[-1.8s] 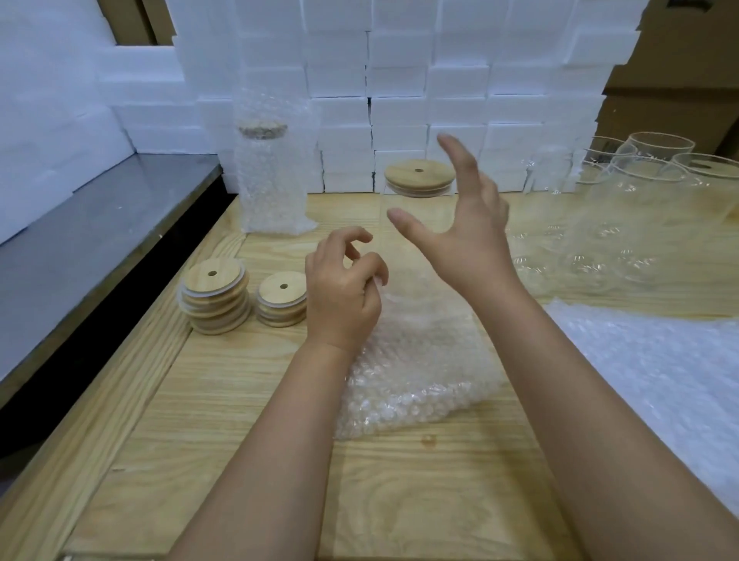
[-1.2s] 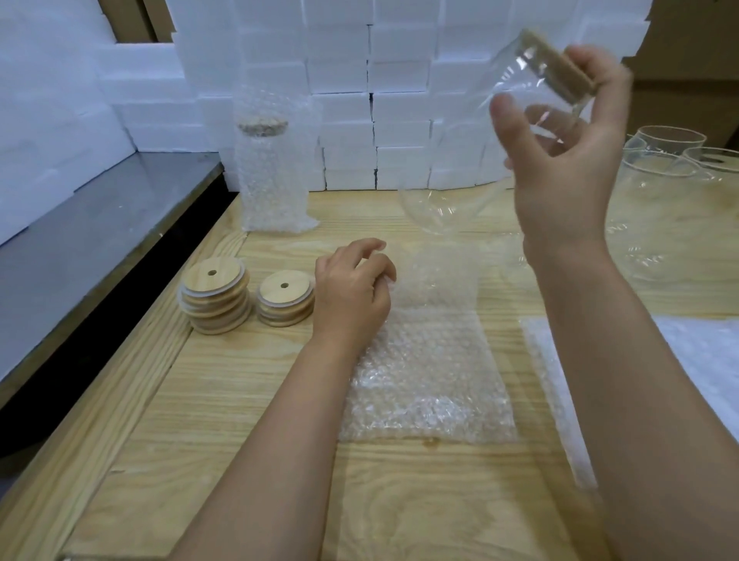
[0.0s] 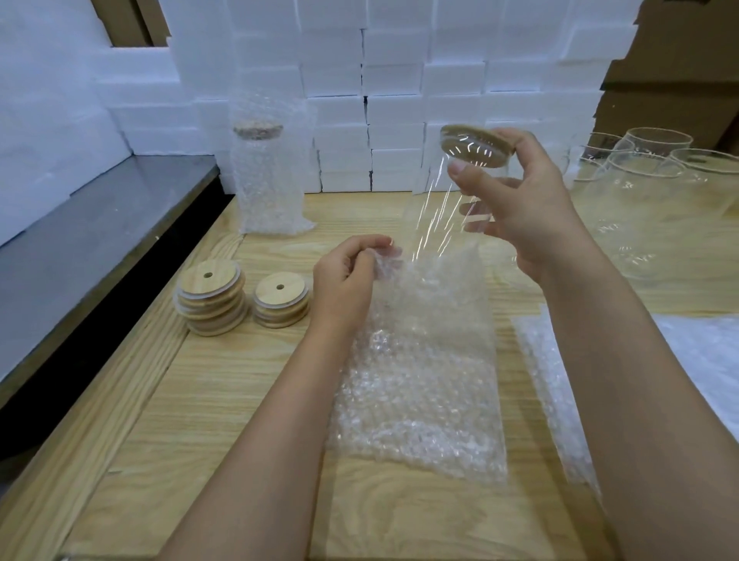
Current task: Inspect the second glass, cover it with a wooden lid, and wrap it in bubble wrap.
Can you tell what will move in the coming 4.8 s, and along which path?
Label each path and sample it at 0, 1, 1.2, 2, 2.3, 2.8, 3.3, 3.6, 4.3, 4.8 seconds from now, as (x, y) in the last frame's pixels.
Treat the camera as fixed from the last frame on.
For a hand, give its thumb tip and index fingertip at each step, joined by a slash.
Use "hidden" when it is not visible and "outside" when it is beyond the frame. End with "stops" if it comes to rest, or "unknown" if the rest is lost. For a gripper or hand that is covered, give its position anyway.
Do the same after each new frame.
clear glass with wooden lid: (455, 208) (457, 213) (449, 216) (423, 237) (421, 243) (417, 243) (417, 248) (415, 249) (414, 229) (403, 227)
bubble wrap pouch: (423, 361) (426, 322) (429, 308) (415, 267) (418, 263) (412, 261) (415, 245) (416, 238) (415, 214) (401, 214)
left hand: (370, 257)/(392, 244) (438, 309)/(405, 203) (442, 274)/(394, 185) (432, 265)/(410, 229) (433, 251)/(409, 213) (431, 255)/(404, 206) (426, 261)/(404, 223) (422, 262)/(395, 219) (417, 237)/(361, 190) (398, 219)/(380, 208)
right hand: (448, 162)/(476, 136) (438, 166)/(476, 133) (425, 171)/(463, 133) (405, 197)/(427, 155) (401, 200)/(418, 163) (394, 198)/(411, 164) (486, 191)/(458, 158) (485, 146)/(487, 138) (395, 220)/(427, 194) (433, 164)/(431, 183)

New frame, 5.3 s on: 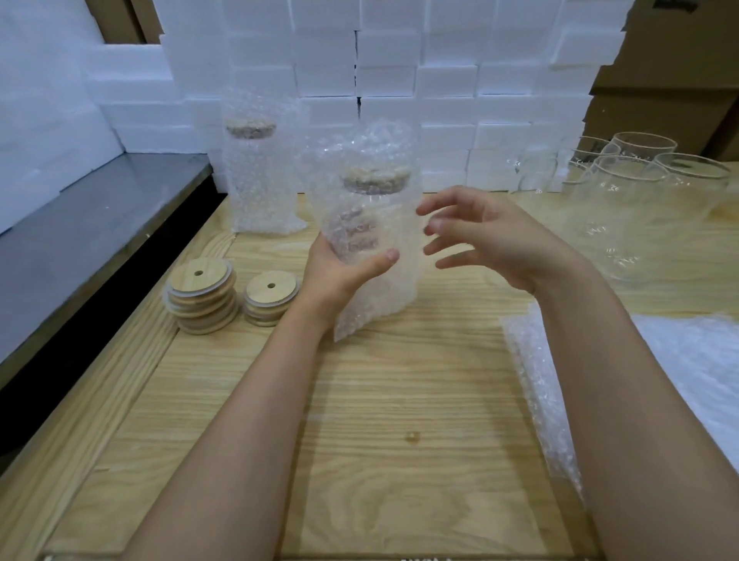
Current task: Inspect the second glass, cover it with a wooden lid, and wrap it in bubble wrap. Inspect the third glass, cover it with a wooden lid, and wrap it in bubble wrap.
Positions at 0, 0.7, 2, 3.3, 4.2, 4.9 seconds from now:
clear glass with wooden lid: (376, 239) (388, 225) (319, 176) stops
bubble wrap pouch: (369, 228) (383, 213) (320, 169) stops
clear glass without lid: (534, 222) (534, 222) (534, 222) (401, 233) (387, 246) (389, 249)
left hand: (397, 256)/(372, 224) (384, 262)/(352, 215) (350, 248)/(353, 265) (419, 284)/(385, 207) (405, 273)/(361, 213) (402, 268)/(371, 211)
right hand: (423, 224)/(414, 213) (364, 268)/(404, 211) (357, 205)/(394, 154) (381, 207)/(394, 194) (348, 269)/(415, 216) (410, 199)/(415, 219)

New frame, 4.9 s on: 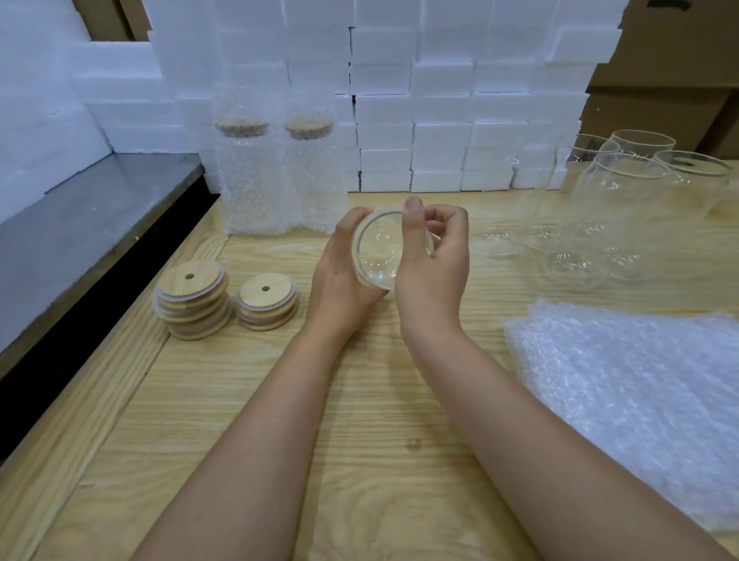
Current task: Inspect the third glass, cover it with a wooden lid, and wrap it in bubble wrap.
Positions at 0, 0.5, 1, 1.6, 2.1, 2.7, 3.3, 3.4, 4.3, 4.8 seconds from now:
clear glass without lid: (387, 250) (382, 246) (370, 234) (382, 242) (386, 249) (379, 234) (404, 218) (408, 219) (394, 247) (386, 245)
left hand: (400, 269)/(368, 211) (390, 270)/(356, 212) (398, 260)/(343, 206) (396, 270)/(353, 210) (400, 271)/(365, 211) (405, 268)/(347, 192) (386, 225)/(353, 170) (373, 211)/(361, 170) (361, 214)/(395, 224) (354, 213)/(404, 226)
right hand: (408, 198)/(413, 219) (342, 222)/(403, 202) (367, 275)/(379, 199) (396, 204)/(404, 209) (348, 231)/(405, 204) (384, 299)/(399, 174) (415, 199)/(414, 194) (424, 188)/(412, 210) (372, 217)/(388, 186) (392, 211)/(375, 195)

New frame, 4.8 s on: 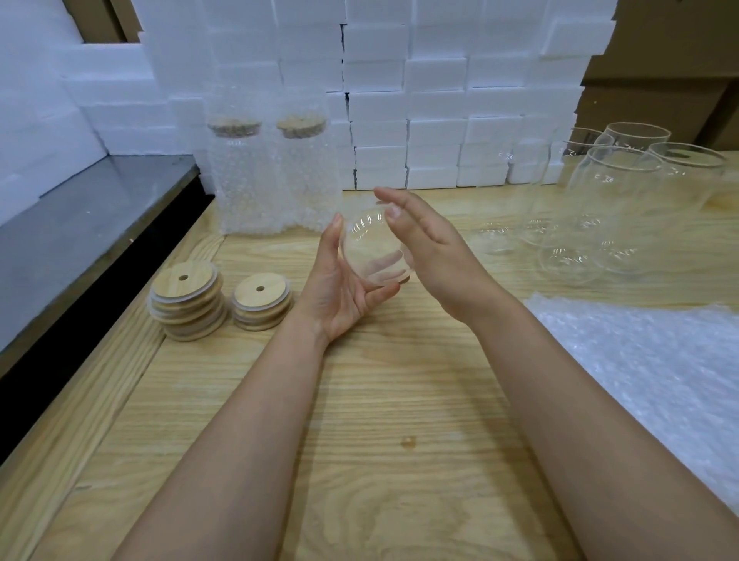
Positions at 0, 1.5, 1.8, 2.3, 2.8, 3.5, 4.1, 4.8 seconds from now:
clear glass without lid: (378, 243) (380, 236) (379, 234) (379, 234) (382, 235) (373, 238) (378, 228) (392, 229)
left hand: (346, 211)/(397, 224) (343, 208)/(398, 215) (343, 210)/(393, 216) (343, 210)/(396, 216) (345, 209)/(395, 217) (338, 198)/(385, 219) (332, 211)/(379, 219) (383, 229)/(362, 208)
right hand: (383, 209)/(367, 193) (386, 202)/(388, 199) (351, 232)/(383, 194) (385, 202)/(385, 192) (348, 215)/(388, 192) (361, 215)/(382, 190) (377, 228)/(409, 223) (373, 250)/(428, 243)

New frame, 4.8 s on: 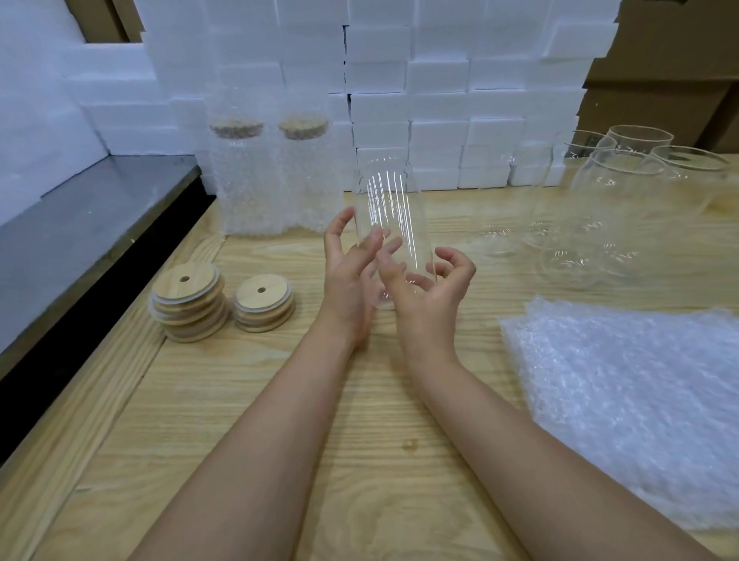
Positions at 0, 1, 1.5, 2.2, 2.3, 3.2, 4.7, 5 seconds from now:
clear glass without lid: (394, 231) (386, 225) (399, 214) (385, 217) (387, 218) (386, 221) (386, 222) (375, 227)
left hand: (385, 231)/(364, 210) (372, 223)/(383, 233) (341, 212)/(363, 220) (384, 219)/(383, 227) (380, 221)/(380, 224) (363, 202)/(389, 231) (392, 226)/(376, 219) (385, 225)/(382, 216)
right hand: (376, 252)/(429, 245) (385, 244)/(427, 245) (417, 246)/(423, 249) (356, 253)/(418, 229) (367, 254)/(422, 229) (418, 239)/(422, 240) (385, 247)/(421, 223) (406, 245)/(411, 219)

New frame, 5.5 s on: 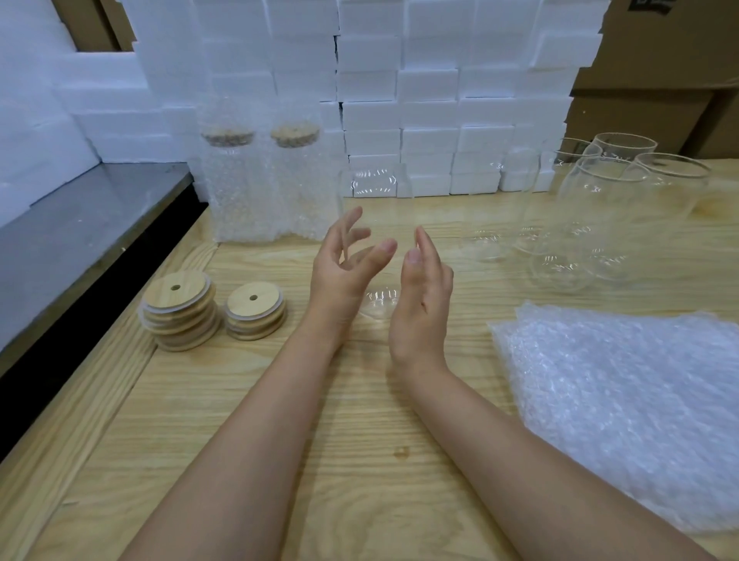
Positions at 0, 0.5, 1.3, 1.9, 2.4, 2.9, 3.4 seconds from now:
clear glass without lid: (379, 239) (394, 236) (406, 252) (392, 257) (392, 257) (395, 247) (400, 264)
left hand: (398, 248)/(367, 212) (426, 282)/(369, 216) (430, 296)/(375, 224) (425, 286)/(363, 224) (424, 286)/(362, 224) (427, 289)/(370, 224) (416, 287)/(377, 228)
right hand: (411, 252)/(413, 223) (436, 246)/(419, 229) (451, 253)/(419, 239) (437, 246)/(413, 222) (436, 246)/(415, 222) (439, 239)/(416, 215) (434, 258)/(420, 236)

